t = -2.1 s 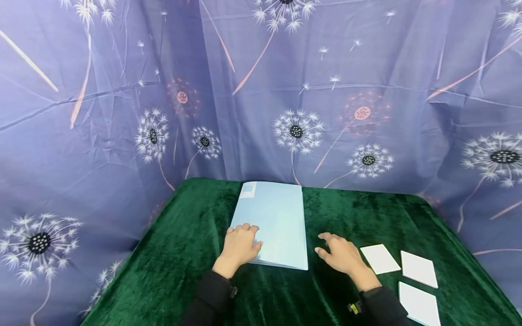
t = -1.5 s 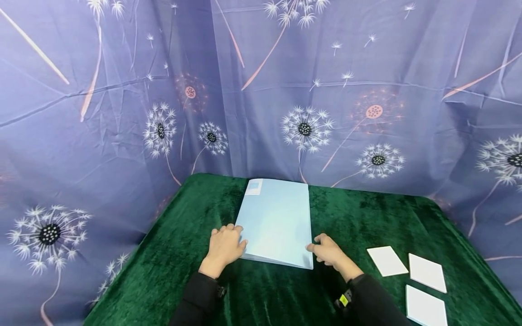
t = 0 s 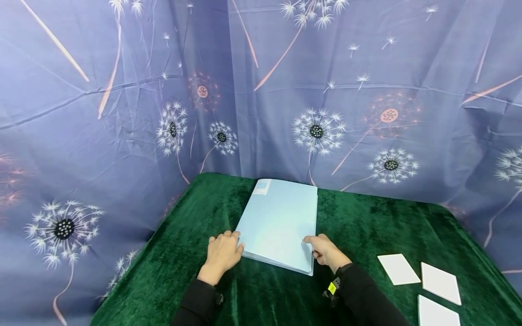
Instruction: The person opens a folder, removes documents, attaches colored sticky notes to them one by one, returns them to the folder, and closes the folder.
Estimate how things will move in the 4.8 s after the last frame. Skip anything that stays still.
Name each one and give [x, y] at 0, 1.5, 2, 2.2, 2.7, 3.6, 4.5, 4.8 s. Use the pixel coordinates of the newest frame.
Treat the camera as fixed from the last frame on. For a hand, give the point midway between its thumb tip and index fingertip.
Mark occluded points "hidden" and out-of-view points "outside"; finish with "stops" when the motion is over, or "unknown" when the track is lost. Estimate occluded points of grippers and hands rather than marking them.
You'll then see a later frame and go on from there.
light blue folder: [280, 225] [297, 229] [325, 257] stops
left hand: [244, 240] [251, 234] [267, 239] [269, 241] [272, 242] [288, 257] [317, 306] [316, 306]
right hand: [313, 239] [330, 239] [366, 278] [366, 283] [374, 286] [374, 308] stops

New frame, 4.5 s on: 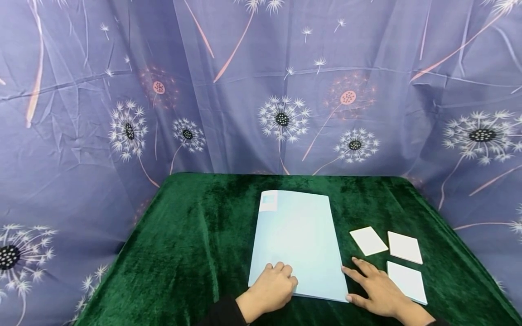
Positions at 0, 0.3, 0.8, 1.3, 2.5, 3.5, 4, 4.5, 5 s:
light blue folder: [296, 244] [296, 244] [296, 243] [297, 240] [259, 237] [247, 238] stops
left hand: [294, 289] [294, 290] [294, 290] [295, 280] [245, 258] [199, 257] [196, 256] [211, 259] [214, 267]

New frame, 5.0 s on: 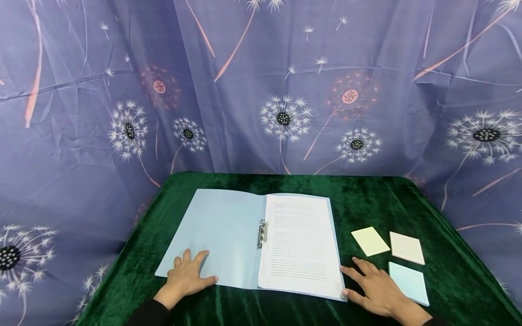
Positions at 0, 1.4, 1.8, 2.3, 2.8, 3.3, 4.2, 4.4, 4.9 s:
left hand: [215, 266] [236, 260] [247, 247] [254, 237] [256, 236] [257, 236] [258, 237] [256, 233] [256, 230]
right hand: [345, 280] [336, 283] stops

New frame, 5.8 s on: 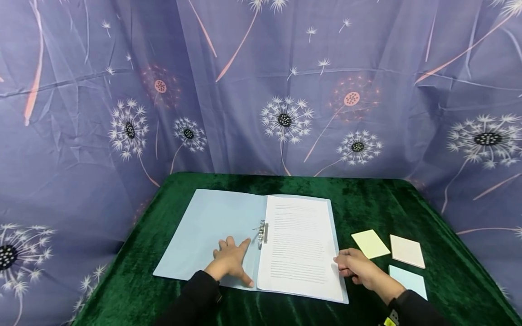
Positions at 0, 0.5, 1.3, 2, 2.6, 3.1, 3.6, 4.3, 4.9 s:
light blue folder: [253, 237] [253, 237] [253, 237] [247, 234] [241, 233] stops
stack of printed white documents: [299, 245] [299, 246] [300, 245] [307, 248] [309, 258] stops
left hand: [254, 261] [254, 262] [254, 263] [247, 261] [240, 260] [249, 260] [277, 279] stops
right hand: [340, 258] [340, 264] [333, 252] [340, 255] [344, 266] [344, 267] [345, 267] [370, 237] [370, 243]

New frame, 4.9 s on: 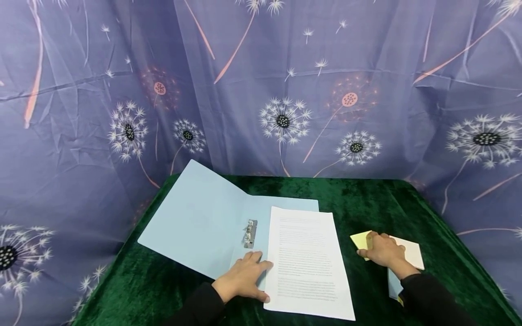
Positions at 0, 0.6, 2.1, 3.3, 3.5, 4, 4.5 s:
yellow sticky note pad: [363, 243] [363, 234] [295, 253] [288, 249] [286, 249] [280, 251] [279, 254]
left hand: [274, 284] [274, 283] [291, 249] [285, 247] [280, 247] [275, 248] [276, 248]
right hand: [369, 244] [369, 233] [300, 261] [305, 246] [302, 246] [307, 245] [309, 244]

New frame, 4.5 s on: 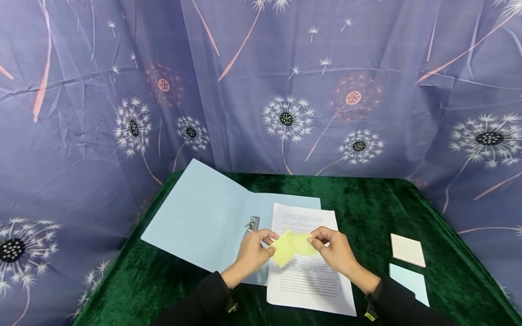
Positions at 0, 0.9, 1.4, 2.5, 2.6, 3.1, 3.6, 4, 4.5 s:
yellow sticky note pad: [283, 250] [286, 251] [286, 252] [285, 249] [285, 249] [282, 251] [271, 274] [248, 301] [238, 306]
single yellow sticky note: [305, 244] [309, 242] [310, 243] [313, 239] [313, 240] [319, 238] [326, 234] [322, 226] [303, 220]
left hand: [279, 245] [282, 244] [281, 244] [276, 245] [275, 245] [274, 247] [265, 264] [247, 286] [237, 293]
right hand: [312, 240] [320, 236] [321, 237] [328, 238] [329, 238] [334, 237] [340, 231] [332, 222] [317, 222]

